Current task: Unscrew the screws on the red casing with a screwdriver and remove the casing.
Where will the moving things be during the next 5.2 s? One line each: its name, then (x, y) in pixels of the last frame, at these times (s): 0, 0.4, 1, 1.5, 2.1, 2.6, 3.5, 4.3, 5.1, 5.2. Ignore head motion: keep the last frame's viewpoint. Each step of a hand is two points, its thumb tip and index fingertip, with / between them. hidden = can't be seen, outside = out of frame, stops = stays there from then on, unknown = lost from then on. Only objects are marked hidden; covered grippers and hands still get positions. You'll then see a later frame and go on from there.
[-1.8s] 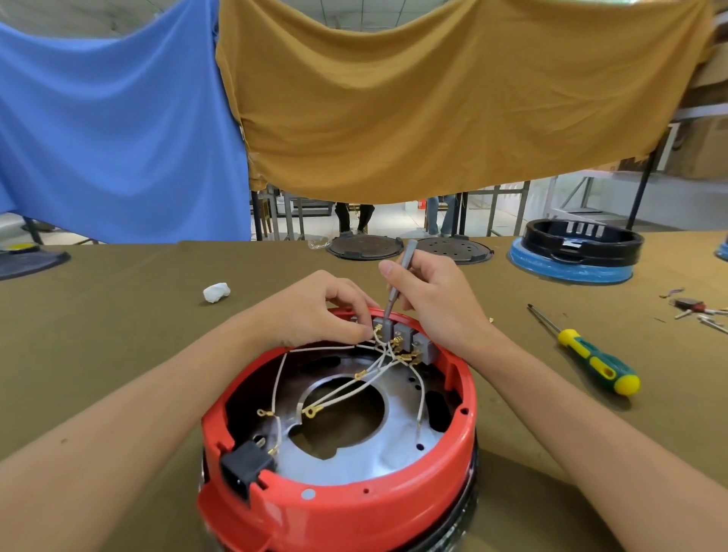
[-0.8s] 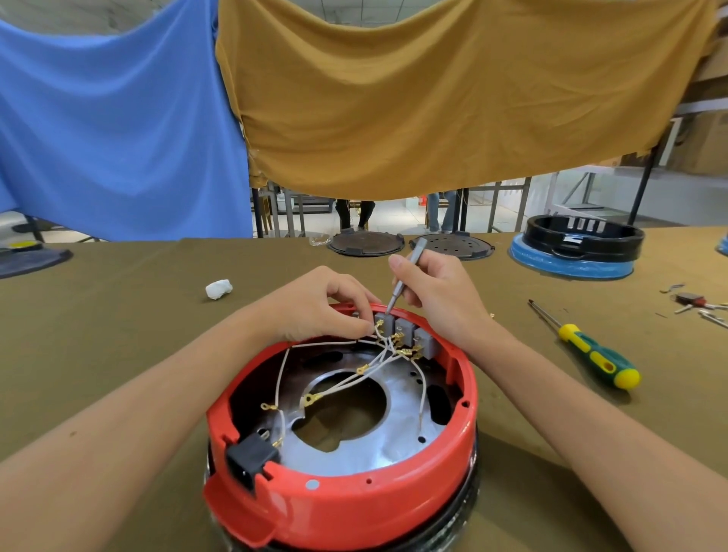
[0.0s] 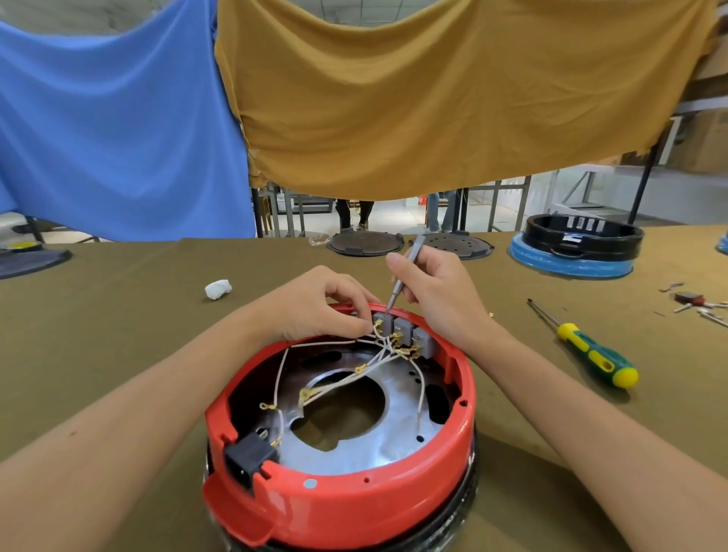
red round cooker casing with black base: (340, 432) (340, 432) (340, 432) (340, 432) (340, 432) (340, 432) (340, 432) (333, 432) (305, 439) (298, 436)
small gray metal screwdriver: (405, 273) (401, 275) (398, 276) (402, 278) (402, 278) (399, 276) (399, 278) (387, 287) (386, 282) (393, 279)
white wire with brass terminals: (375, 348) (372, 350) (373, 348) (372, 348) (370, 353) (368, 353) (367, 353) (365, 366) stops
left hand: (370, 329)/(372, 331) (368, 328)/(371, 331) (368, 328)/(371, 331) (367, 327)/(371, 331) (367, 328)/(371, 330) (368, 327)/(372, 330) (371, 327)/(373, 329) (358, 322)/(358, 303) (338, 314)/(351, 319) (350, 318)/(361, 315)
right hand: (390, 251)/(394, 282) (384, 256)/(390, 285) (381, 260)/(387, 284) (389, 256)/(392, 288) (387, 257)/(392, 290) (382, 256)/(389, 285) (383, 258)/(387, 288) (369, 271)/(377, 298) (377, 256)/(374, 291) (385, 254)/(381, 288)

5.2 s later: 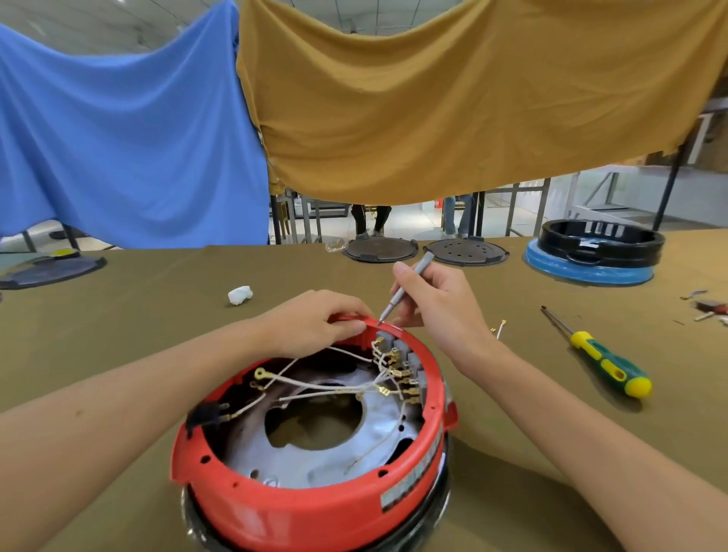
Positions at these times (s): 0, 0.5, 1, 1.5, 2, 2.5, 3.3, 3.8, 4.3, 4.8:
red round cooker casing with black base: (315, 436) (320, 443) (321, 433) (324, 419) (330, 416) stops
white wire with brass terminals: (366, 381) (371, 385) (389, 377) (381, 374) (381, 376) (380, 379) (387, 382) (382, 383) (385, 386) (374, 382)
left hand: (365, 325)/(375, 322) (378, 335)/(370, 339) (383, 326)/(387, 338) (388, 327)/(393, 341) (395, 325)/(397, 337) (394, 327)/(396, 322) (393, 328)/(396, 345) (392, 331)/(392, 345) (399, 334)/(397, 340) (393, 331)/(395, 342)
right hand: (397, 264)/(393, 296) (396, 265)/(400, 300) (396, 270)/(406, 307) (393, 267)/(411, 304) stops

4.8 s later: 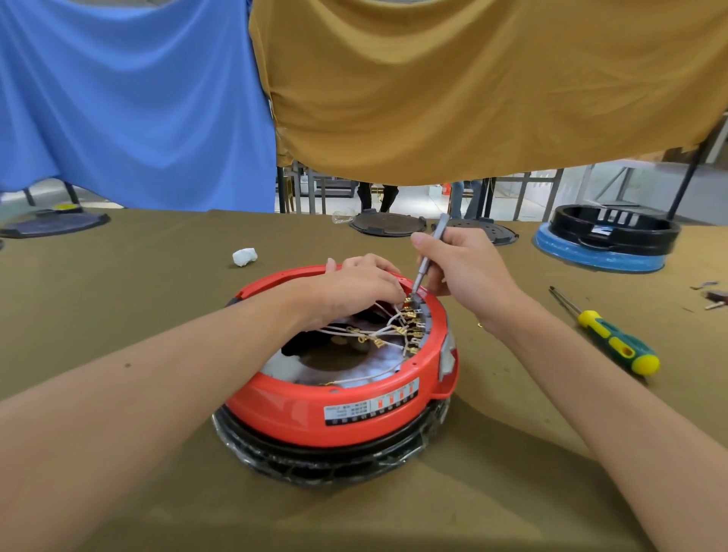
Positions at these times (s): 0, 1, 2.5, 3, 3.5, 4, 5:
small gray metal screwdriver: (429, 255) (429, 254) (431, 256) (444, 235) (418, 254) (423, 253) (468, 238)
white wire with brass terminals: (389, 319) (390, 318) (394, 318) (394, 316) (388, 316) (394, 251) (475, 168)
left hand: (400, 295)/(402, 305) (405, 298)/(402, 303) (404, 300)/(404, 303) (407, 300)/(404, 308) (397, 296)/(398, 312) (384, 229)/(389, 248) (350, 242)/(352, 226)
right hand: (416, 234)/(419, 264) (415, 230)/(421, 265) (418, 234)/(422, 265) (434, 213)/(426, 241) (404, 278)/(393, 261) (404, 272)/(399, 255) (459, 209)/(440, 218)

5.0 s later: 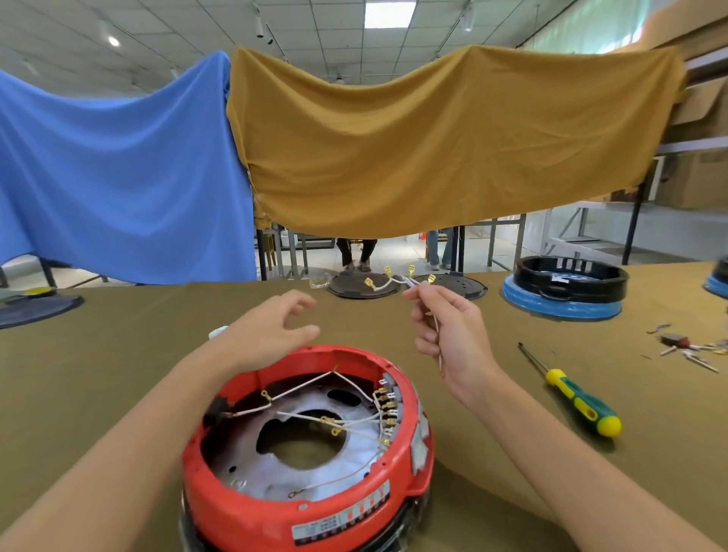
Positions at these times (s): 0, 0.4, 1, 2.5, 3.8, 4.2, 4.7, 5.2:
red round cooker casing with black base: (307, 458) (320, 448) (361, 420) (364, 422) (360, 480) stops
small gray metal screwdriver: (429, 315) (443, 312) (454, 286) (458, 299) (402, 321) (400, 323) (406, 334) (398, 341)
white wire with brass terminals: (413, 285) (426, 283) (453, 262) (498, 367) stops
left hand: (321, 326)/(322, 307) (287, 345)/(291, 348) (306, 342)/(318, 321) (283, 363)/(313, 327) (376, 371)/(369, 373) (384, 383)/(374, 389) (379, 369)/(373, 385) (381, 368)/(374, 384)
right hand: (419, 289)/(402, 298) (429, 288)/(408, 291) (448, 277)/(431, 278) (457, 305)/(438, 299) (399, 308)/(400, 319) (397, 310)/(401, 320) (400, 310)/(413, 328) (385, 322)/(401, 334)

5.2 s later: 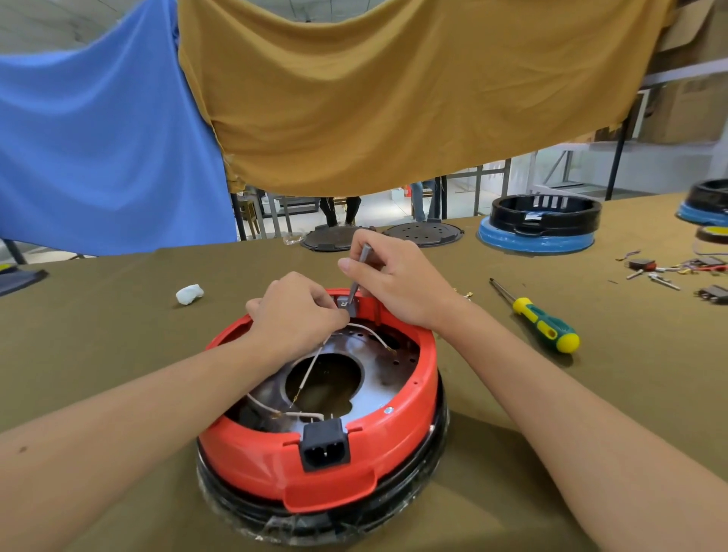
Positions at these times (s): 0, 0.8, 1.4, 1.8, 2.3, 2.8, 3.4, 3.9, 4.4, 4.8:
red round cooker casing with black base: (322, 412) (302, 400) stops
left hand: (345, 307)/(337, 322) (352, 321)/(348, 322) (354, 318)/(347, 321) (351, 313)/(345, 317) stops
right hand: (343, 258)/(360, 269) (340, 262)/(358, 278) (343, 259)/(363, 274) (333, 268)/(355, 281) (345, 256)/(367, 272) (334, 265)/(356, 280) (338, 262)/(357, 279) (343, 256)/(365, 273) (344, 259)/(367, 273) (345, 278)/(361, 283)

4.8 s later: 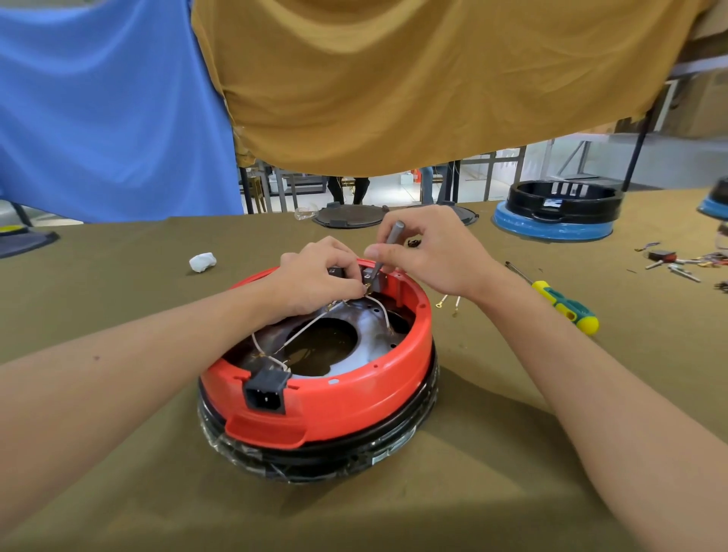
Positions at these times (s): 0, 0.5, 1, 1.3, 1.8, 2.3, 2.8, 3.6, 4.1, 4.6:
right hand: (366, 248)/(382, 254) (365, 249)/(381, 256) (370, 239)/(385, 249) (371, 237)/(385, 247) (370, 237)/(386, 247) (368, 238)/(383, 249) (371, 240)/(384, 251) (373, 247)/(386, 256) (375, 239)/(386, 249) (375, 235)/(389, 245)

